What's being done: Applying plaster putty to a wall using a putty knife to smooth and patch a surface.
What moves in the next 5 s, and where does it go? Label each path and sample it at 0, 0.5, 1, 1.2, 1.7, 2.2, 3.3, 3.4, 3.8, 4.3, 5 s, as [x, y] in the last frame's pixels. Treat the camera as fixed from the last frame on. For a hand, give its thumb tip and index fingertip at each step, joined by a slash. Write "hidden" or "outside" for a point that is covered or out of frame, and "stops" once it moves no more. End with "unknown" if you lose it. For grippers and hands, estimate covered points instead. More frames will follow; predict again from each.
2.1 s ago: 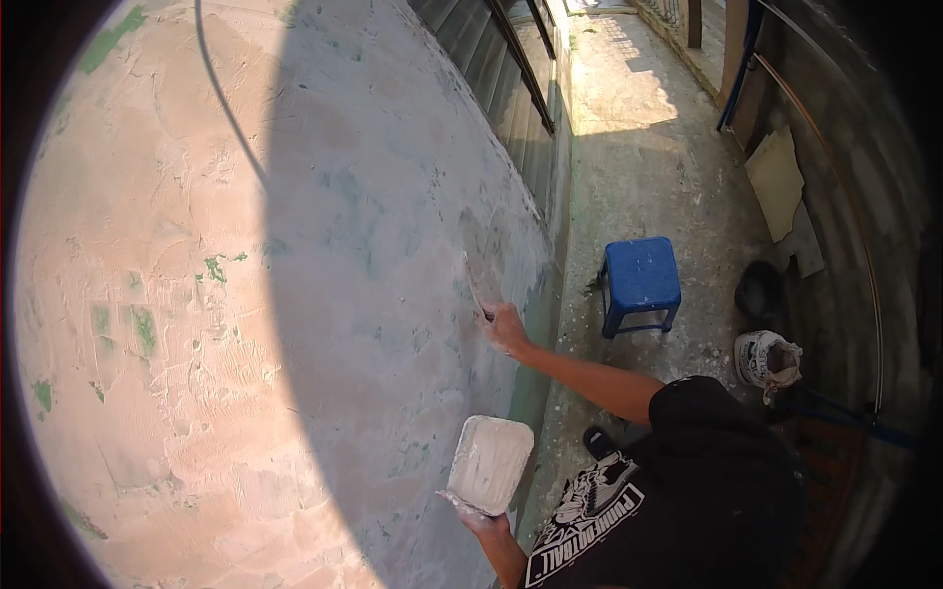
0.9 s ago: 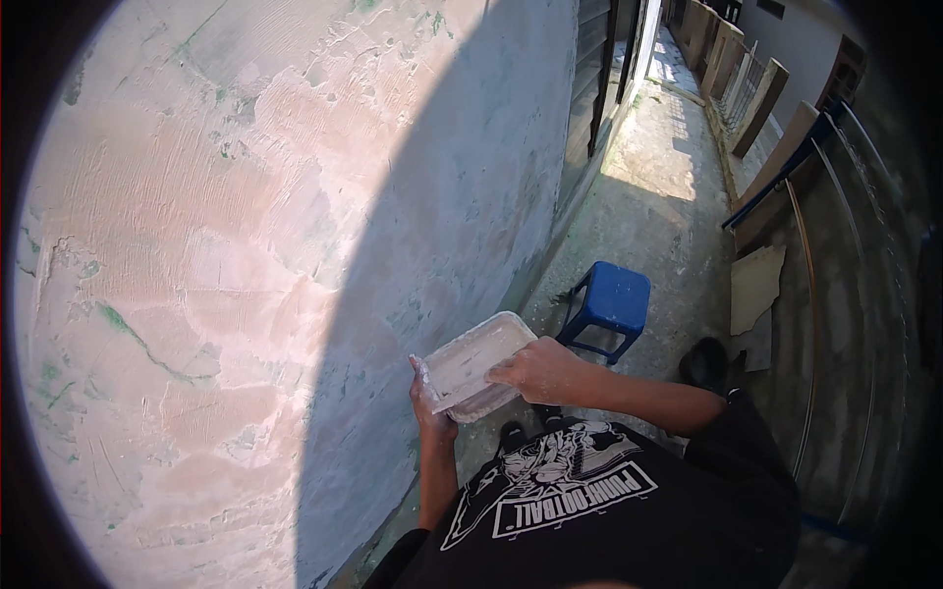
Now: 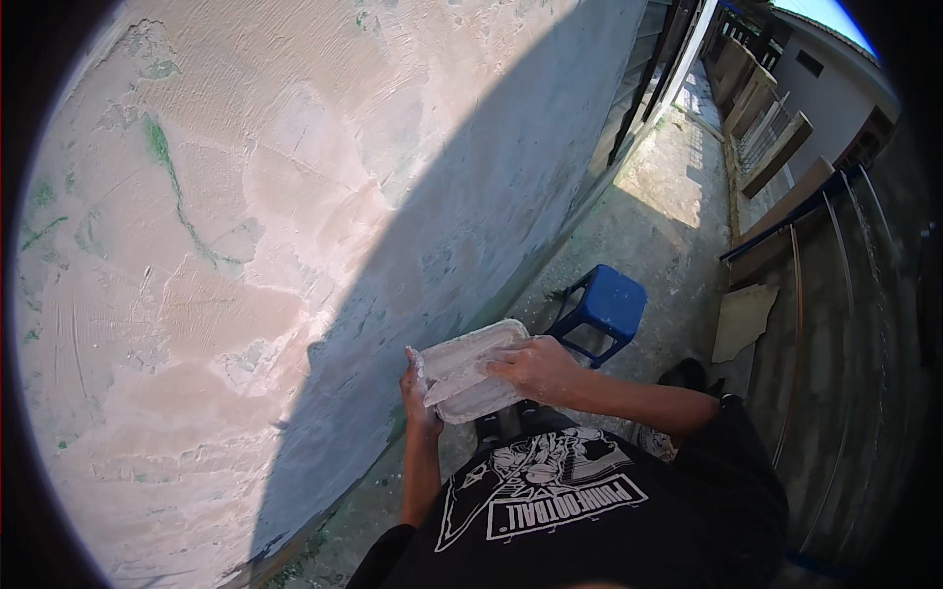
wide putty knife: [469, 368] [463, 369] [462, 393] [465, 392] [555, 287] [567, 244] [524, 208] [514, 216] [534, 220] [511, 264] [538, 244]
rectangular plastic putty tray: [476, 373] [469, 370] [467, 369] [467, 370] [471, 359] [456, 354] [461, 342] [458, 344] [458, 343] [452, 351] [460, 354]
left hand: [408, 352]/[440, 354] [401, 355]/[434, 355] [397, 356]/[426, 359] [400, 357]/[429, 357] [401, 348]/[436, 341] [389, 350]/[421, 339] [408, 341]/[427, 329] [404, 345]/[423, 332] [404, 343]/[424, 330] [395, 352]/[416, 340] [404, 355]/[426, 342]
right hand: [512, 379]/[492, 365] [497, 372]/[480, 363] [509, 391]/[486, 381] [511, 389]/[493, 379] [568, 302]/[552, 288] [576, 248]/[566, 242] [517, 224]/[519, 221] [505, 235]/[509, 229] [531, 243]/[533, 237] [504, 285]/[505, 277] [524, 255]/[522, 251]

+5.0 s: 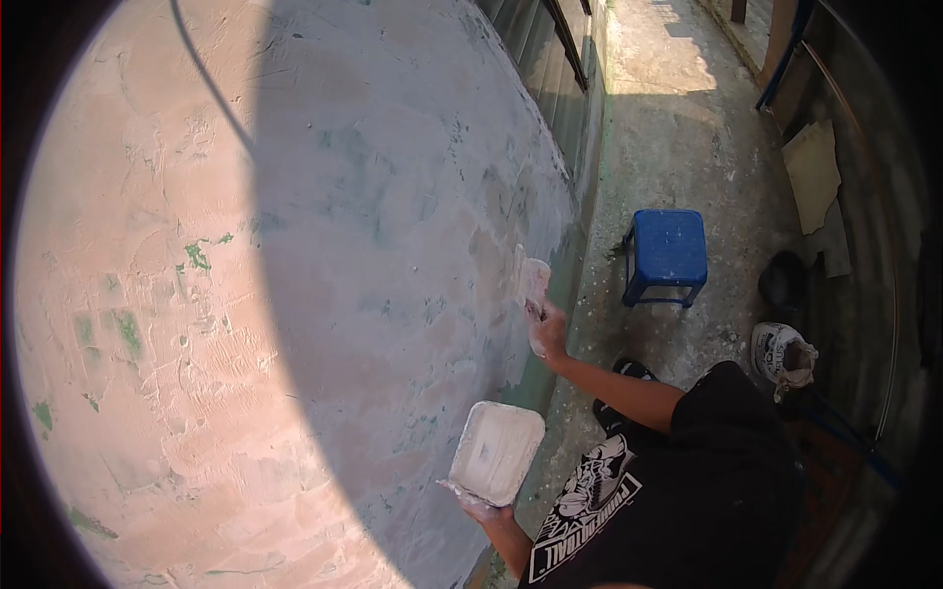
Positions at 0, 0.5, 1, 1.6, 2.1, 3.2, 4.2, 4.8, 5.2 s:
wide putty knife: [533, 284] [503, 315] [498, 312] [500, 306] [497, 296] [502, 298] [513, 512] [510, 525] [484, 475]
rectangular plastic putty tray: [497, 452] [497, 455] [500, 446] [501, 450] [518, 446] [511, 461] [521, 486] stops
left hand: [445, 483]/[463, 455] [445, 486]/[463, 458] [450, 475]/[466, 448] [449, 483]/[468, 455] [464, 482]/[484, 451] [466, 503]/[482, 471] [462, 498]/[489, 480] [457, 500]/[484, 482] [455, 498]/[482, 482]
right hand: [523, 308]/[522, 301] [514, 340]/[510, 328] [509, 333]/[507, 321] [518, 324]/[508, 304] [516, 321]/[507, 302] [509, 322]/[504, 306] [545, 500]/[524, 498] [540, 506]/[513, 513] [516, 485]/[504, 472]

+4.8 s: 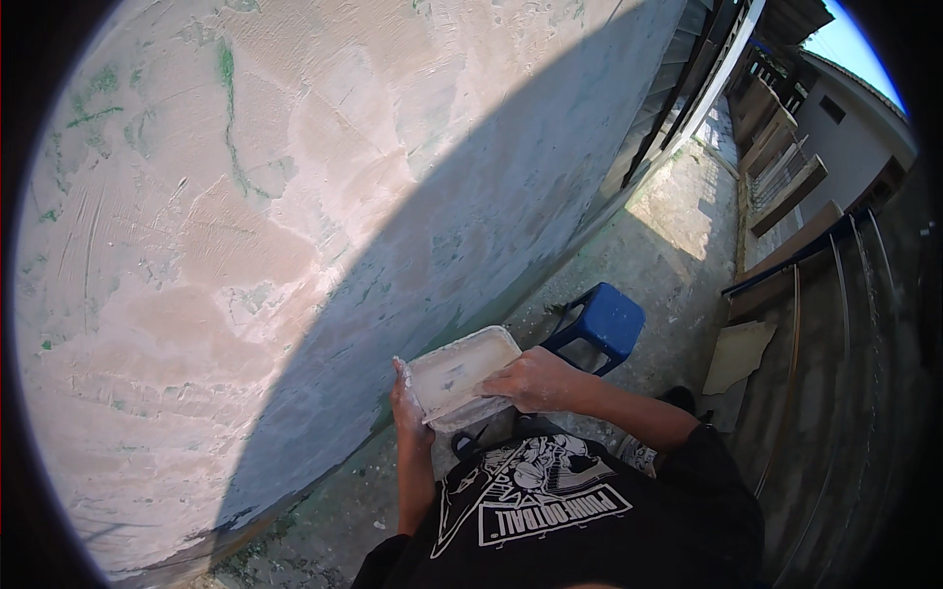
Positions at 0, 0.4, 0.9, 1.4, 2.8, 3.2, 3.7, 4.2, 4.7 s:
wide putty knife: [464, 403] [494, 318] [543, 304] [545, 190] [513, 192] [533, 223] [495, 249] [461, 367] [457, 421]
rectangular plastic putty tray: [466, 378] [473, 381] [473, 378] [458, 381] [452, 382] [442, 389] [434, 396] [457, 397] [456, 397]
left hand: [395, 365]/[430, 363] [401, 357]/[434, 358] [398, 365]/[431, 362] [387, 374]/[423, 369] [387, 383]/[415, 373] [377, 392]/[407, 381] [370, 400]/[400, 389] [387, 387]/[420, 381] [389, 390]/[421, 388]
right hand: [510, 390]/[483, 384] [522, 341]/[517, 324] [560, 310]/[545, 294] [539, 211]/[544, 200] [502, 224]/[515, 199] [518, 249]/[528, 231] [493, 276]/[499, 262] [489, 374]/[478, 359] [503, 410]/[481, 403]

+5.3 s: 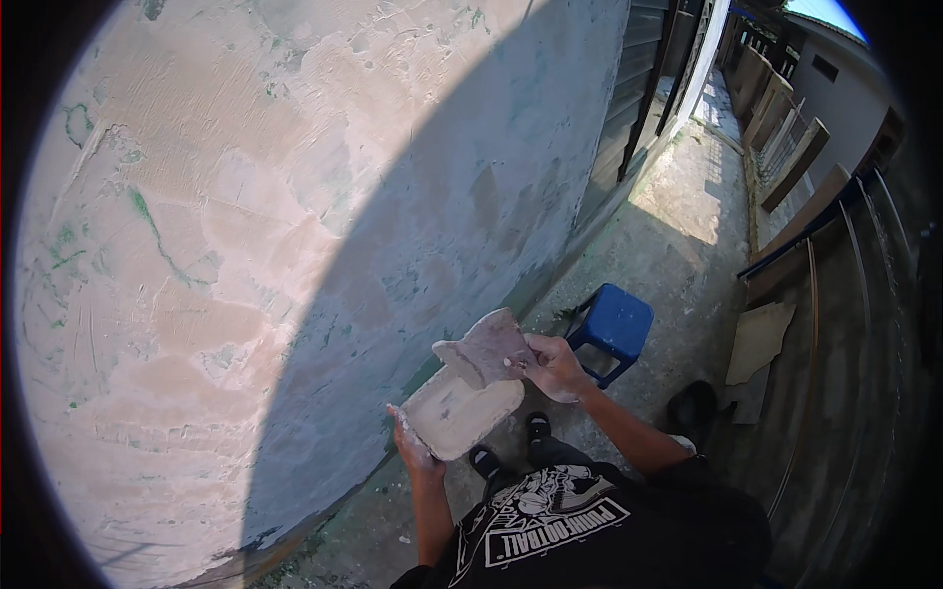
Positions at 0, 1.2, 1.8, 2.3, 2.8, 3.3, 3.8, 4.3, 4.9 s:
wide putty knife: [486, 348] [496, 264] [481, 266] [475, 281] [460, 290] [468, 273] [436, 345] [395, 447] [387, 432]
rectangular plastic putty tray: [460, 406] [432, 413] [418, 426] [391, 446] [389, 449] [382, 451] [388, 441] [410, 429] [396, 438]
left hand: [390, 411]/[421, 394] [376, 419]/[400, 404] [362, 431]/[388, 417] [336, 451]/[364, 437] [332, 453]/[362, 440] [326, 455]/[355, 441] [332, 443]/[358, 433] [347, 430]/[376, 421] [334, 438]/[363, 427]
right hand: [509, 366]/[502, 355] [487, 293]/[495, 276] [471, 294]/[475, 288] [467, 307]/[473, 294] [461, 316]/[466, 301] [462, 298]/[465, 286] [446, 368]/[451, 359] [432, 460]/[417, 451] [421, 442]/[402, 429]

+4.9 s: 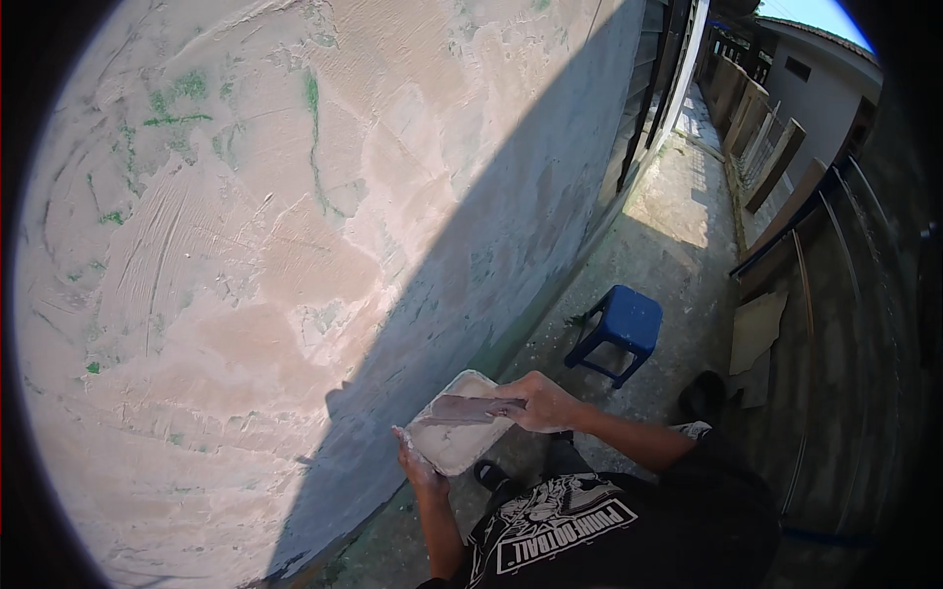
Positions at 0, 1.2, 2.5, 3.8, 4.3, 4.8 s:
wide putty knife: [467, 409] [461, 308] [487, 297] [482, 284] [496, 277] [534, 263]
rectangular plastic putty tray: [460, 426] [432, 445] [401, 443] [409, 440] [410, 442] [418, 437]
left hand: [395, 431]/[423, 419] [376, 464]/[399, 443] [340, 440]/[371, 427] [346, 434]/[381, 425] [348, 435]/[382, 427] [357, 430]/[389, 423]
right hand: [503, 415]/[484, 403] [465, 339]/[467, 314] [477, 330]/[480, 322] [470, 313]/[479, 296] [486, 300]/[489, 294] [517, 290]/[518, 281]

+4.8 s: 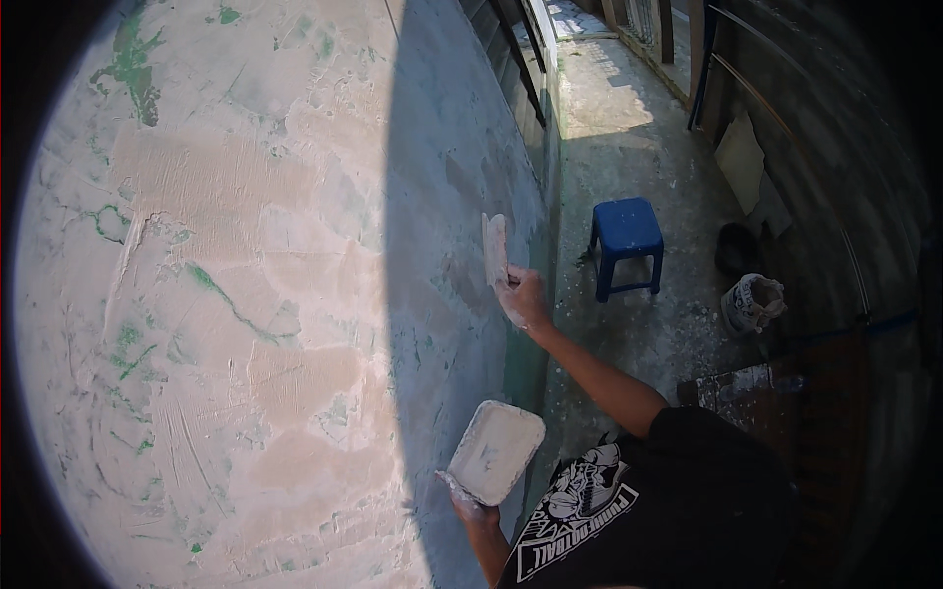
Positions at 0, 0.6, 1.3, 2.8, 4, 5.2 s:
wide putty knife: [495, 249] [458, 247] [474, 294] [521, 331] [430, 351] [430, 346]
rectangular plastic putty tray: [495, 452] [496, 444] [503, 441] [538, 388] [493, 495] [499, 502]
left hand: [441, 476]/[465, 454] [443, 472]/[465, 449] [455, 472]/[473, 448] [484, 422]/[503, 395] [449, 533]/[464, 503] [445, 526]/[469, 506]
right hand: [495, 280]/[492, 272] [469, 269]/[458, 262] [493, 324]/[490, 318] [562, 324]/[550, 320] [447, 376]/[440, 352] [451, 378]/[454, 377]

